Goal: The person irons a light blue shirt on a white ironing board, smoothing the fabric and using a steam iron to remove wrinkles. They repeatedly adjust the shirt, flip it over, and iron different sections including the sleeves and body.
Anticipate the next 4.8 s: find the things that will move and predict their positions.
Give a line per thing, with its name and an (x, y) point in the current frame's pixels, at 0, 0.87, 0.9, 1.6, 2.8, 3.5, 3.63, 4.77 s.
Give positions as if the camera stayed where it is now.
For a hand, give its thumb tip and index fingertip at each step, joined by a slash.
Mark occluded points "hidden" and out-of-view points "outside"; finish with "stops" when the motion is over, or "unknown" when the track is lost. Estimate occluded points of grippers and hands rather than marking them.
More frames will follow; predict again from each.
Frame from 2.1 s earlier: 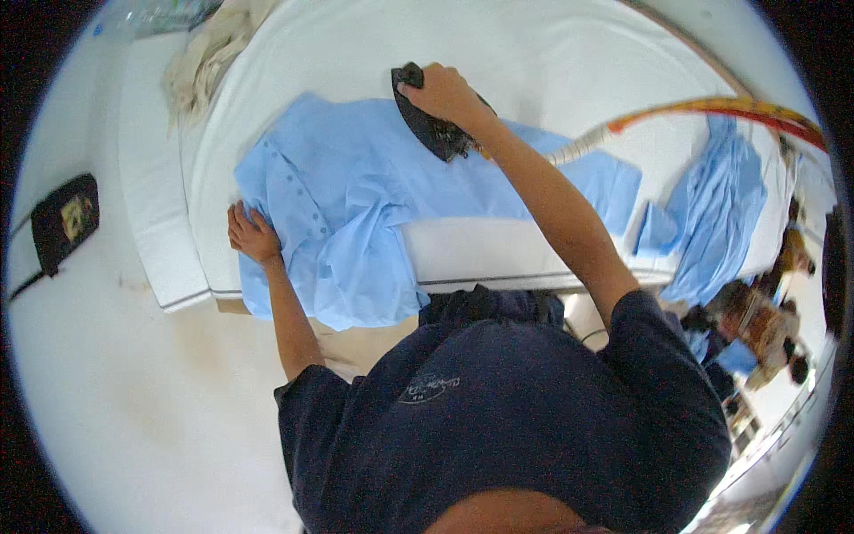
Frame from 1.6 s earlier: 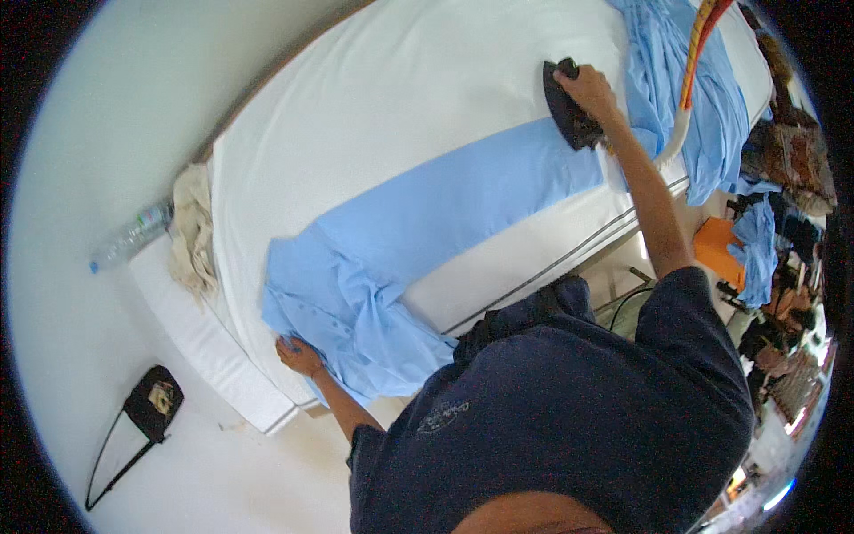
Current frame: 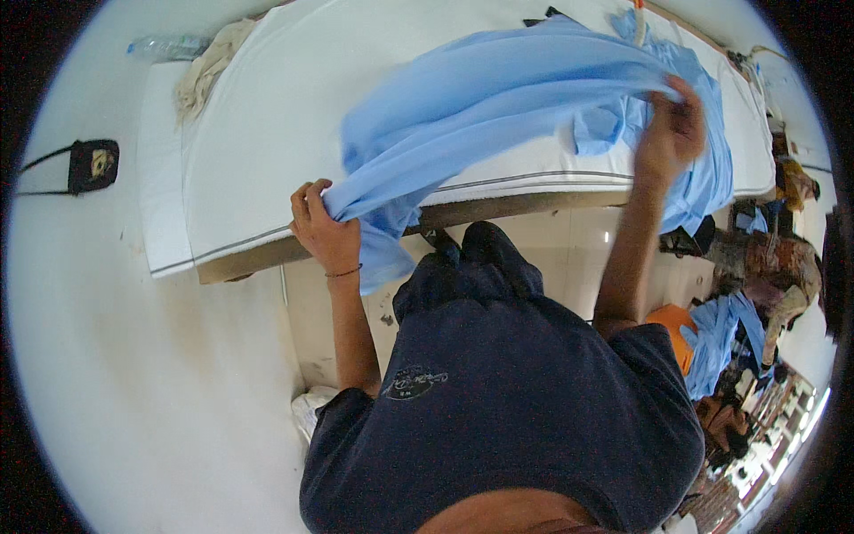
black steam iron: (544, 16) (544, 16) (544, 16) (544, 16) (544, 16) (544, 16) (544, 16) (548, 33)
light blue long-sleeved shirt: (487, 107) (561, 187) (553, 180) (511, 167) (491, 142) (487, 139) (491, 126) (491, 126)
left hand: (344, 207)/(329, 183) (280, 204)/(288, 195) (280, 204)/(286, 195) (265, 193)/(264, 209) (261, 237)/(256, 234) (275, 175)/(259, 173) (400, 118)/(386, 99) (268, 192)/(251, 186)
right hand: (640, 93)/(654, 78) (644, 131)/(643, 125) (629, 124)/(628, 119) (569, 122)/(573, 115) (508, 57)/(526, 47) (479, 114)/(494, 81) (517, 72)/(540, 51) (536, 29)/(554, 31)

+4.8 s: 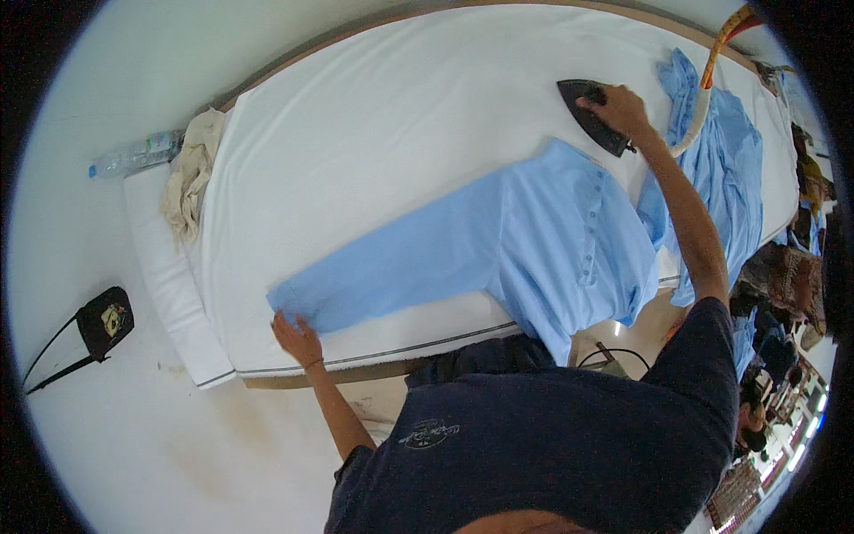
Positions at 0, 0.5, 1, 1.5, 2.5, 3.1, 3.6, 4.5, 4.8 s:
black steam iron: (596, 116) (540, 173) (547, 171) (547, 171) (453, 290) (401, 318) (301, 327) (337, 291) (390, 252)
light blue long-sleeved shirt: (527, 247) (520, 254) (524, 249) (523, 246) (503, 226) (487, 232) (508, 246) stops
left hand: (298, 315)/(279, 309) (297, 334)/(293, 334) (297, 326)/(295, 325) (295, 322)/(294, 323) (297, 331)/(298, 328) (295, 330)/(291, 328) (272, 361)/(265, 357) (275, 361)/(270, 357) (271, 356)/(263, 356)
right hand: (580, 106)/(599, 102) (518, 147)/(547, 145) (479, 303)/(470, 275) (527, 295)/(501, 274) (433, 308)/(458, 288) (376, 338)/(396, 317) (288, 355)/(305, 336) (303, 286)/(332, 272) (358, 238)/(394, 230)

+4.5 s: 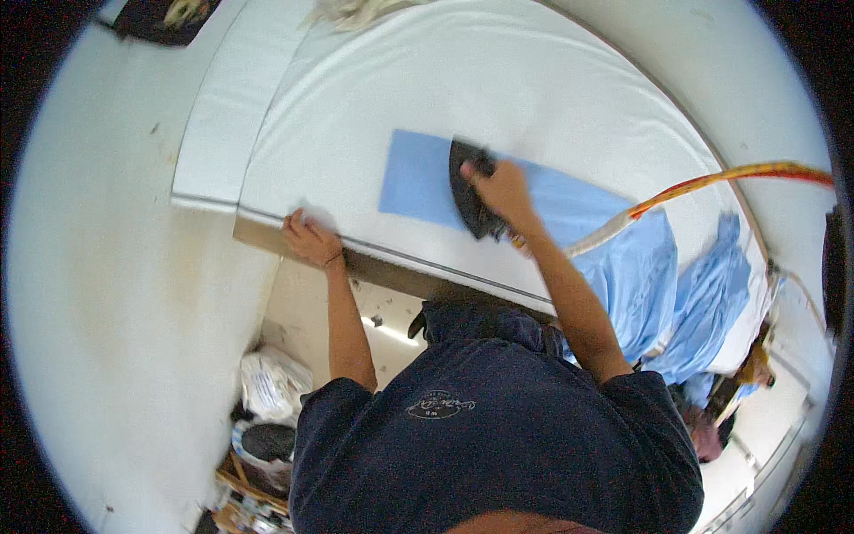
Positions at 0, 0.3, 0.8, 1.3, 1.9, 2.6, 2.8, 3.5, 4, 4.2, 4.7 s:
black steam iron: (478, 191) (531, 196) (621, 211) (689, 178) stops
light blue long-sleeved shirt: (594, 240) (594, 240) (594, 240) (594, 240) (566, 279) (549, 346) (595, 281) (561, 243) (571, 240) (564, 252) (543, 268)
left hand: (308, 218)/(299, 211) (303, 211)/(291, 205) (282, 200)/(268, 199) (547, 180)/(547, 166) (463, 222)/(451, 217) (333, 278)/(321, 281) (382, 117)/(366, 86) (475, 291)/(467, 279) (475, 288)/(471, 286) (444, 290)/(445, 293) (403, 316)/(401, 319)
right hand: (460, 161)/(482, 172) (527, 165)/(544, 183) (636, 188)/(641, 205) (685, 200)/(698, 196) (624, 304)/(628, 306) (627, 378)/(631, 360) (689, 298)/(704, 283) (648, 323)/(646, 325) (617, 310)/(630, 308) (624, 312)/(624, 315) (604, 347)/(608, 346)

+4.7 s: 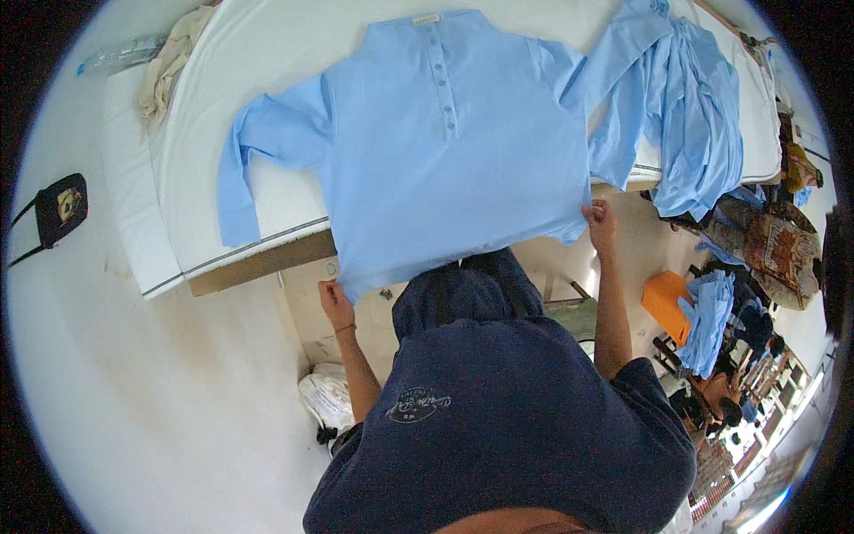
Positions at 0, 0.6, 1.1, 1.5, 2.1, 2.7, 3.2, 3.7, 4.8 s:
black steam iron: outside outside outside outside outside outside (453, 26) (398, 43) (481, 141)
light blue long-sleeved shirt: (454, 160) (455, 147) (451, 152) (451, 152) (451, 152) (451, 152) (451, 152) (432, 155) (424, 149)
left hand: (337, 282)/(337, 286) (350, 259)/(344, 260) (329, 186)/(320, 170) (442, 74)/(432, 45) (416, 74)/(405, 49) (345, 104)/(342, 87) (345, 106)/(334, 98) (339, 105)/(335, 107) (386, 75)/(389, 58)
right hand: (583, 206)/(589, 203) (580, 205)/(585, 201) (552, 110)/(558, 89) (447, 73)/(457, 39) (464, 53)/(483, 23) outside (426, 37)/(463, 43) (368, 54)/(407, 54) (460, 126)/(484, 141)

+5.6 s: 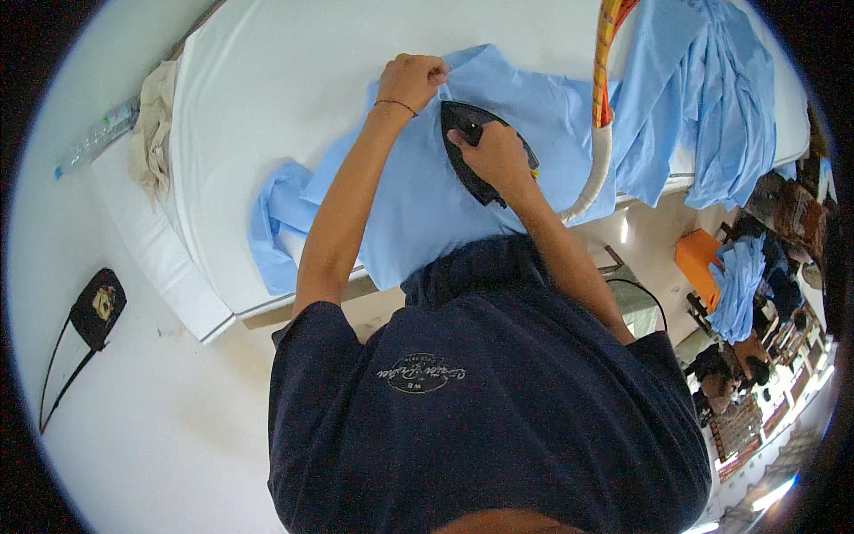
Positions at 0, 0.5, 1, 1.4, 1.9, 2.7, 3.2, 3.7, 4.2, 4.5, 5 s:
black steam iron: (483, 150) (502, 201) (531, 203) (499, 159) (584, 201) (664, 159) (675, 174) stops
light blue long-sleeved shirt: (434, 180) (450, 150) (465, 186) (465, 186) (465, 186) (465, 186) (466, 168) (463, 157) (409, 30) (411, 39) (406, 87)
left hand: (443, 75)/(441, 70) (438, 56)/(436, 51) (399, 192)/(404, 170) (363, 227)/(355, 218) (400, 191)/(385, 169) (378, 186)/(358, 166) (324, 168)/(303, 156) (260, 147)/(249, 147) (314, 105)/(278, 85) (312, 146)/(289, 144) (296, 202)/(278, 193)
right hand: (449, 129)/(480, 141) (462, 190)/(490, 185) (496, 171)/(520, 166) (461, 120)/(488, 114) (569, 164)/(586, 174) (661, 119)/(676, 123) (595, 69)/(606, 61) (615, 33)/(624, 38) (560, 49)/(587, 24) (582, 83)/(596, 81) (576, 153)/(587, 146)

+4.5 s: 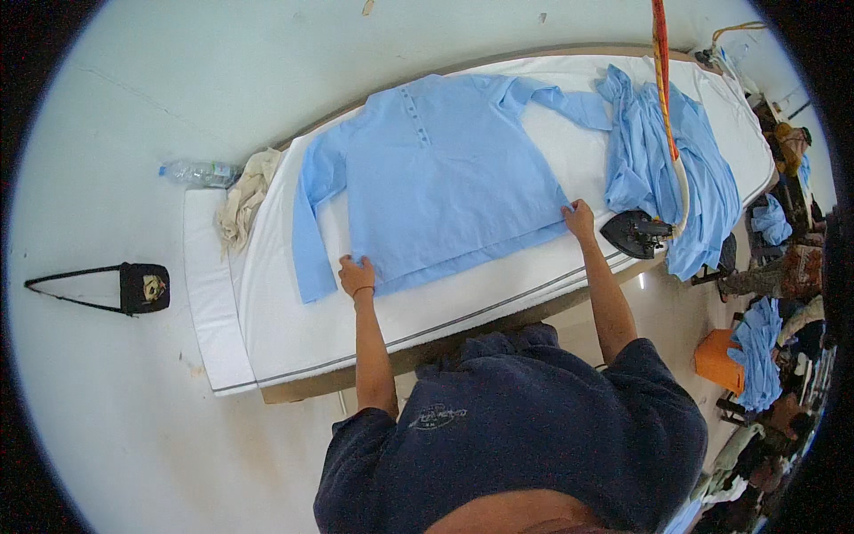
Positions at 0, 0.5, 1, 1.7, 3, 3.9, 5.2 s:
black steam iron: (634, 234) (634, 234) (634, 234) (634, 234) (634, 234) (628, 240) (557, 250)
light blue long-sleeved shirt: (440, 184) (437, 215) (447, 212) (450, 208) (448, 226) (440, 215) (440, 215)
left hand: (363, 260)/(345, 256) (343, 299)/(330, 288) (558, 273)/(549, 246) (566, 256)/(546, 234) (579, 294)/(570, 271) (571, 281)/(560, 258) (374, 291)/(351, 295)
right hand: (561, 207)/(571, 204) (564, 260)/(572, 254) (548, 192)/(552, 177) (565, 198)/(556, 179) (514, 142)/(504, 124) (616, 245)/(619, 231) (547, 244)/(565, 246)

